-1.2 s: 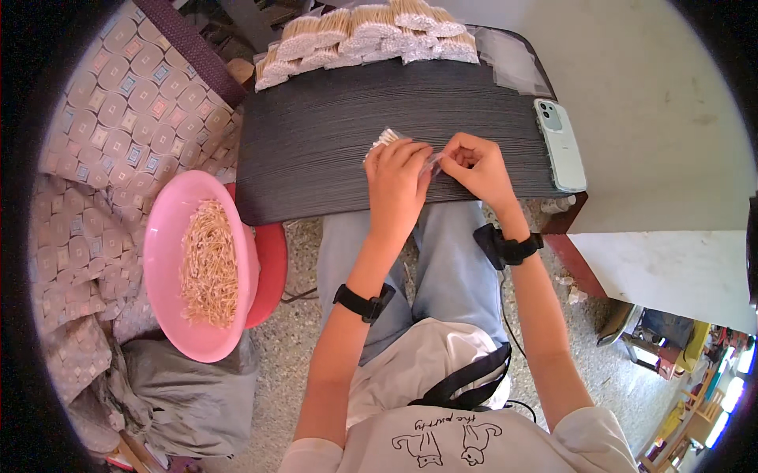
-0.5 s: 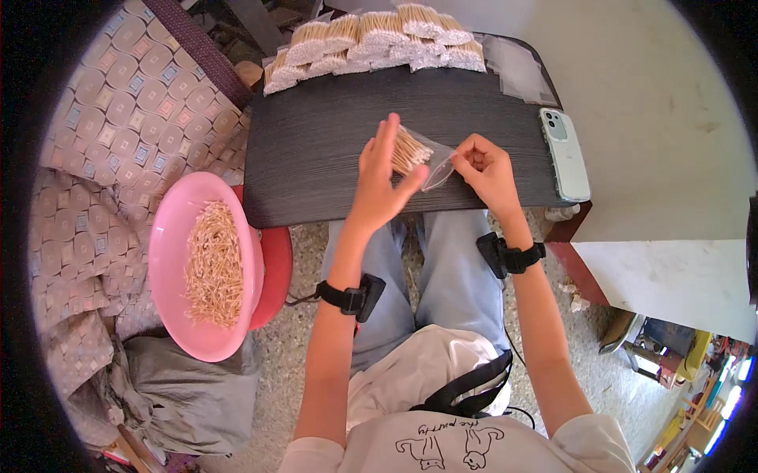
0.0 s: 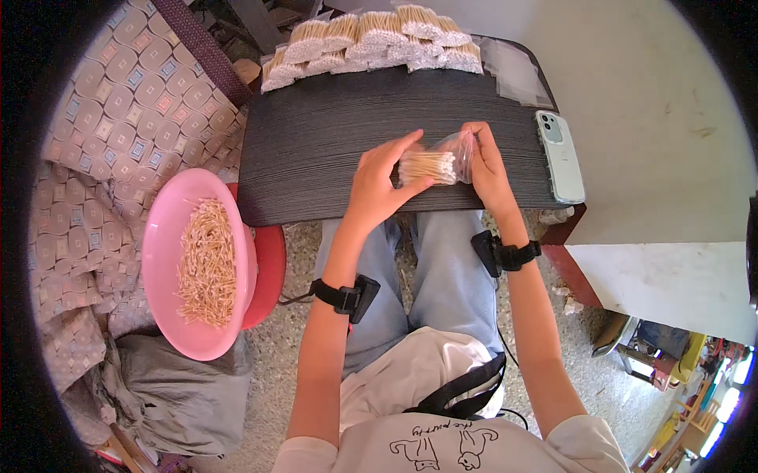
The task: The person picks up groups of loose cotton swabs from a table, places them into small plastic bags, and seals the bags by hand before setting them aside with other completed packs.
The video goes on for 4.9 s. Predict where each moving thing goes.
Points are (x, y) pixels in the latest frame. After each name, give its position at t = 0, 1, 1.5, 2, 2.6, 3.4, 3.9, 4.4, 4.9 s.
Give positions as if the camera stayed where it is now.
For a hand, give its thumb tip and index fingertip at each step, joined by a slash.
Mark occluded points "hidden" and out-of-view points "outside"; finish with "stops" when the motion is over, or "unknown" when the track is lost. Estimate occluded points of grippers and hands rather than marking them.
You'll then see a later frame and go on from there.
left hand: (432, 177)/(416, 129) (411, 157)/(409, 157) (397, 151)/(395, 144) (402, 154)/(403, 148) (407, 158)/(410, 155) (404, 158)/(407, 156) (400, 156)/(403, 153) stops
right hand: (469, 138)/(461, 132) (427, 162)/(433, 146) (447, 141)/(446, 145) (448, 136)/(448, 141) (452, 141)/(455, 148) (444, 138)/(448, 145) (441, 138)/(448, 145) (438, 136)/(446, 144) (435, 135)/(444, 143)

